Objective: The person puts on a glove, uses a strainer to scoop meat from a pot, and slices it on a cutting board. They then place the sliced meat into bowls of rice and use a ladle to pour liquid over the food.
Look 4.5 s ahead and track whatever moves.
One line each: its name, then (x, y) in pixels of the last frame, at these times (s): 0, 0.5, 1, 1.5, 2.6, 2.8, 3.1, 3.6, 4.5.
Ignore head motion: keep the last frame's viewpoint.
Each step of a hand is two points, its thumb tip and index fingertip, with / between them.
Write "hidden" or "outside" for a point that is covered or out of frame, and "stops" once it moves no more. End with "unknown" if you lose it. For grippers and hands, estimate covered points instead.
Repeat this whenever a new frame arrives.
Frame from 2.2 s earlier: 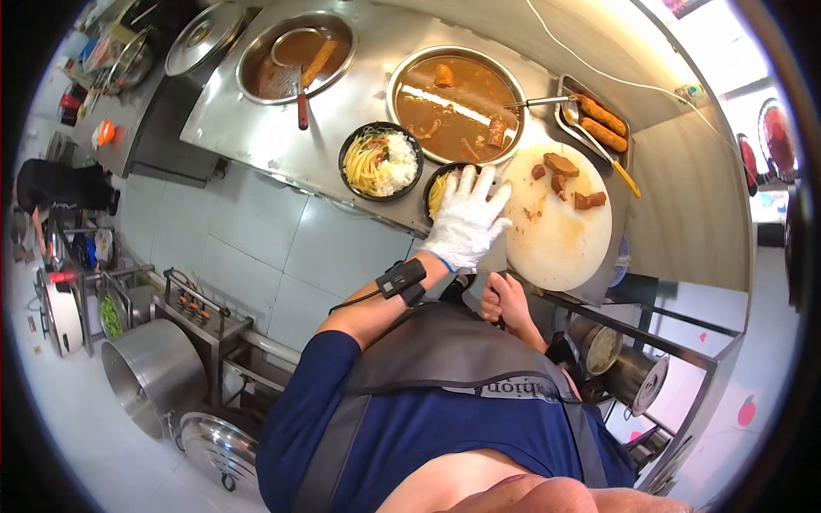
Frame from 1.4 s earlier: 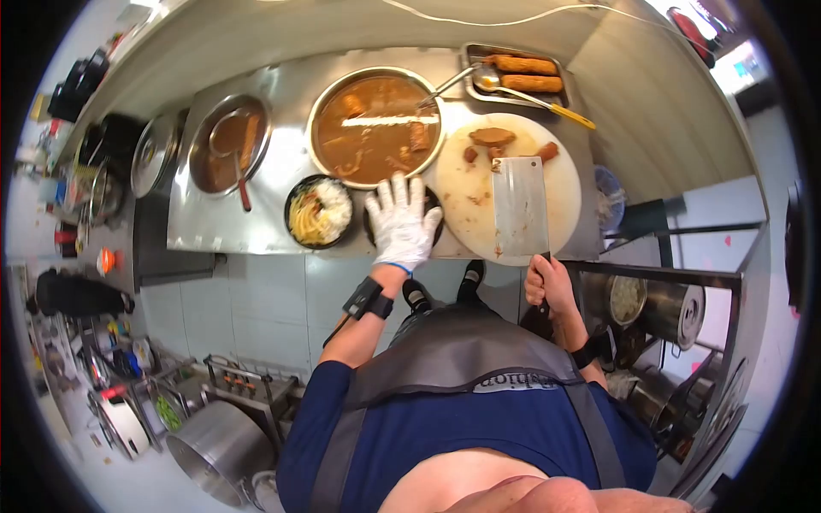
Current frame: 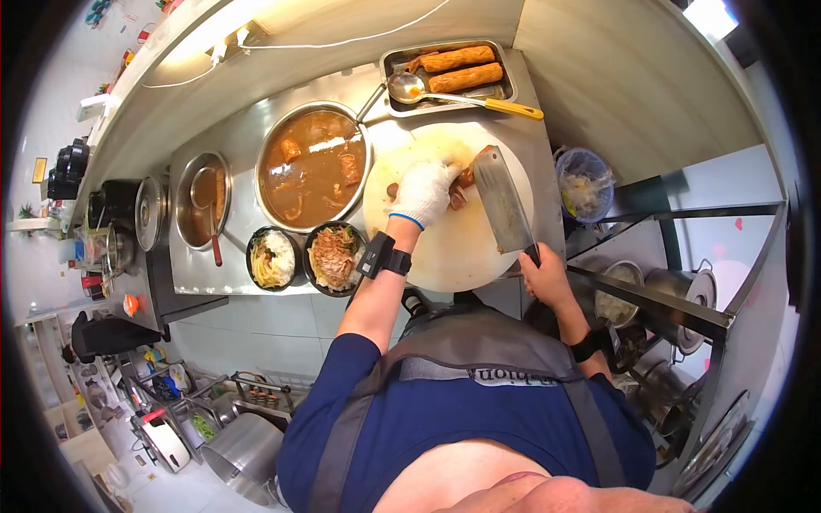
steel cleaver with black handle: (505, 209) (493, 222) (491, 226) (489, 231) (490, 232) (476, 239) (444, 241) (437, 240) (458, 233)
broad portion of braised pork: hidden (450, 191) (432, 217) (441, 228) (436, 240) (434, 242) (423, 238) (399, 259) (419, 266)
left hand: (446, 180)/(455, 171) (449, 192)/(447, 183) (422, 210)/(418, 204) (448, 244)/(433, 213) (462, 220)/(444, 182) (419, 237)/(412, 223) (419, 257)/(413, 254) (384, 272)/(381, 272) (395, 270)/(392, 268)
right hand: (520, 256)/(528, 266) (515, 265)/(527, 264) (515, 271)/(526, 267) (514, 276)/(523, 269) (513, 276)/(524, 273) (499, 284)/(512, 281) (471, 279)/(486, 274) (466, 279)/(475, 274) (483, 265)/(493, 259)

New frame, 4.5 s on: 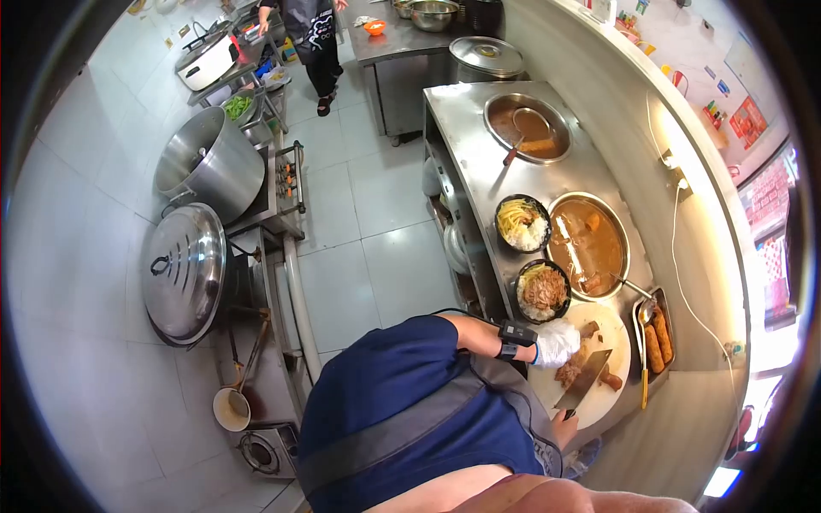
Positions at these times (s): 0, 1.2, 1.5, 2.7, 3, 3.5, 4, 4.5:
steel cleaver with black handle: (582, 385) (564, 381) (571, 393) (581, 374) (585, 392) (585, 415) (578, 398) (586, 386)
broad portion of braised pork: (572, 369) (589, 387) (589, 387) (589, 387) (589, 387) (582, 373) (573, 367) (573, 367)
left hand: (565, 352)/(562, 348) (566, 347)/(568, 343) (567, 354)/(568, 350) (567, 356)/(569, 349) (567, 350)/(569, 342) (572, 359)/(579, 350) (568, 358)/(570, 350) (572, 353)/(574, 344)
right hand: (564, 409)/(566, 414) (548, 403)/(548, 406) (551, 409)/(549, 410) (556, 406)/(554, 410) (559, 423)/(557, 427) (566, 444)/(566, 450) (556, 420)/(560, 424) (564, 414)/(566, 419)

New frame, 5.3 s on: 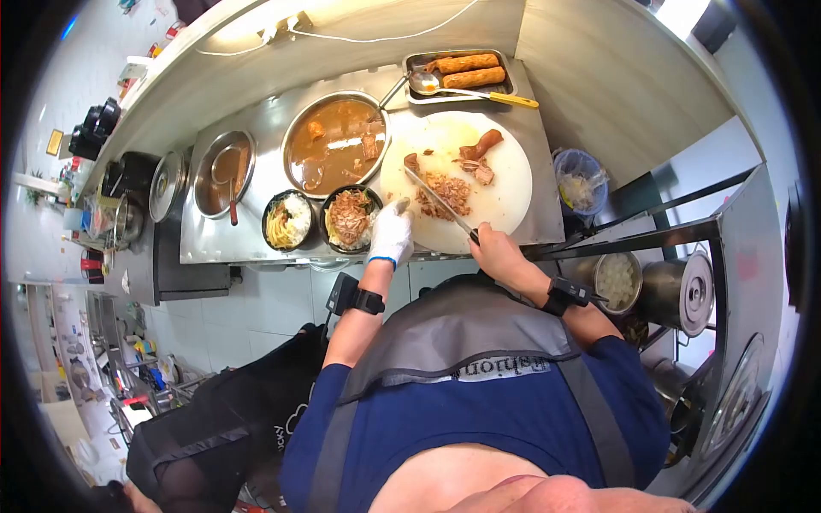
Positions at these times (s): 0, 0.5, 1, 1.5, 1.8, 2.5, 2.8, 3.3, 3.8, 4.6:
steel cleaver with black handle: (443, 205) (495, 212) (477, 210) (422, 201) (320, 233) (320, 209) (376, 180) (507, 190) (517, 201) (488, 192)
broad portion of braised pork: (444, 195) (450, 193) (457, 196) (408, 184) hidden hidden hidden (288, 218) stops
long reddish-brown piece of meat: (484, 144) (484, 144) (484, 144) (484, 144) (484, 144) (484, 144) (484, 144) (484, 144) (487, 140) (446, 182)
left hand: (408, 213)/(406, 201) (445, 201)/(429, 176) (469, 203)/(448, 166) (408, 178)/(375, 148) (300, 198)/(276, 185) (289, 200)/(277, 194) (301, 199)/(277, 187) (423, 148)/(414, 129) (480, 151)/(469, 146) (440, 209)/(427, 200)
right hand: (471, 242)/(483, 239) (507, 247)/(515, 255) (476, 244)/(481, 254) (429, 236)/(439, 243) (328, 244)/(339, 248) (340, 232)/(350, 235) (395, 209)/(405, 218) (519, 225)/(525, 236) (533, 238)/(539, 245) (512, 226)/(524, 225)

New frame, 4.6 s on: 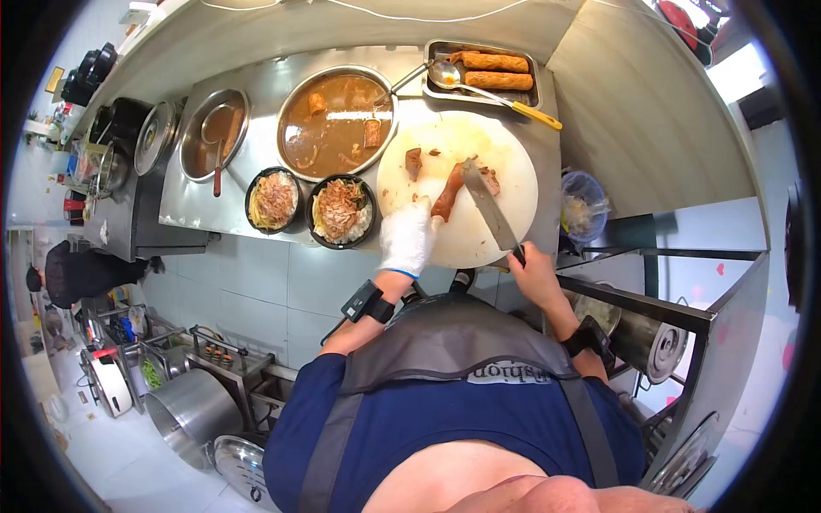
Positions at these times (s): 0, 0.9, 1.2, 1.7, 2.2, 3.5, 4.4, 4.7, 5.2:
steel cleaver with black handle: (491, 214) (466, 223) (463, 224) (457, 228) (492, 233) (310, 216) (385, 187) (511, 216) (502, 200)
left hand: (438, 223)/(425, 209) (424, 225)/(417, 224) (420, 224)/(415, 222) (418, 229)/(410, 225) (439, 220)/(435, 197) (296, 204)/(264, 182) (277, 196)/(252, 182) (371, 178)/(345, 141) (488, 180)/(470, 145)
right hand: (509, 255)/(520, 256) (487, 265)/(500, 263) (484, 267)/(498, 265) (479, 270)/(493, 268) (500, 276)/(506, 283) (323, 249)/(335, 258) (397, 233)/(406, 242) (505, 257)/(506, 268) (498, 233)/(499, 244)

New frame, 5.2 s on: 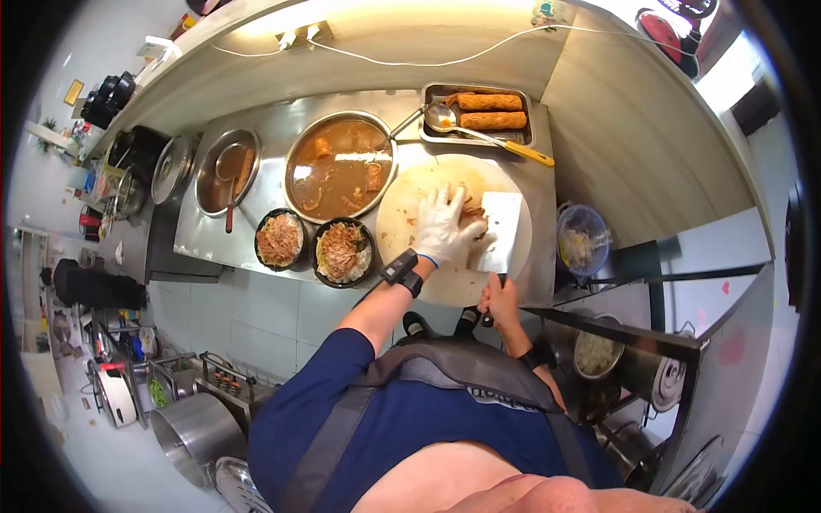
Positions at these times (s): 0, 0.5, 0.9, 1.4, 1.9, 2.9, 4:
steel cleaver with black handle: (496, 240) (432, 214) (369, 185) (401, 195) (475, 239) stops
left hand: (478, 221)/(460, 188) (418, 174)/(411, 161) (349, 148)/(347, 145) (329, 137)/(323, 127) (259, 174)/(261, 151) (179, 173)/(187, 161) (173, 170)/(184, 160)
right hand: (492, 272)/(493, 283) (431, 249)/(437, 257) (366, 206)/(373, 213) (412, 227)/(416, 237) (494, 273)/(508, 268) (226, 231)/(235, 216) (216, 227)/(220, 236)

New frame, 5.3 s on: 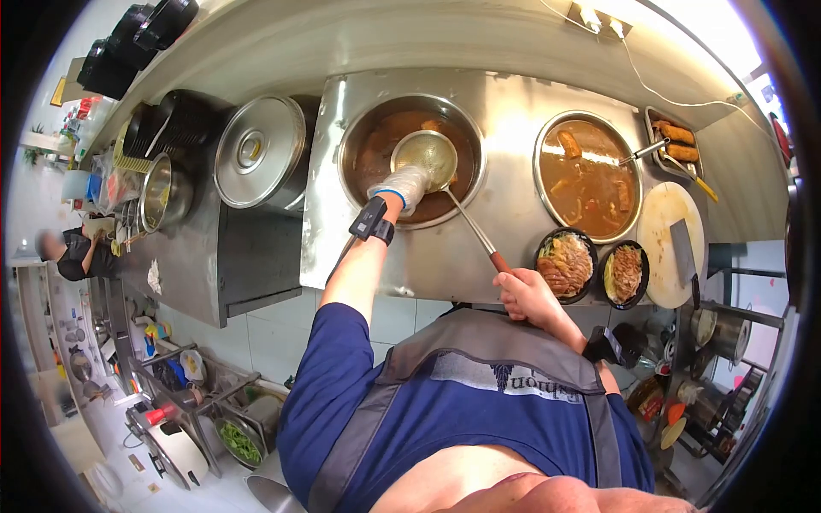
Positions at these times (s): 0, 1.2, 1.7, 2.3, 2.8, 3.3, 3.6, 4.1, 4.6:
wire strainer with red-brown handle: (455, 203) (430, 183) (430, 183) (430, 183) (430, 183) (430, 183) (430, 183) (425, 184) (432, 190)
left hand: (420, 188)/(420, 187) (601, 260)/(610, 261) (604, 261)/(612, 260) (598, 232)/(601, 223) (436, 157)/(435, 145) (396, 148)/(394, 140) (372, 141)/(371, 137) (386, 145)/(385, 136) (409, 141)/(411, 134)
right hand: (501, 277)/(499, 286) (600, 339)/(596, 328) (613, 333)/(608, 323) (589, 320)/(581, 310) (572, 320)/(566, 313) (544, 310)/(541, 301) (522, 285)/(521, 274) (486, 261)/(481, 261) (518, 286)/(510, 283)

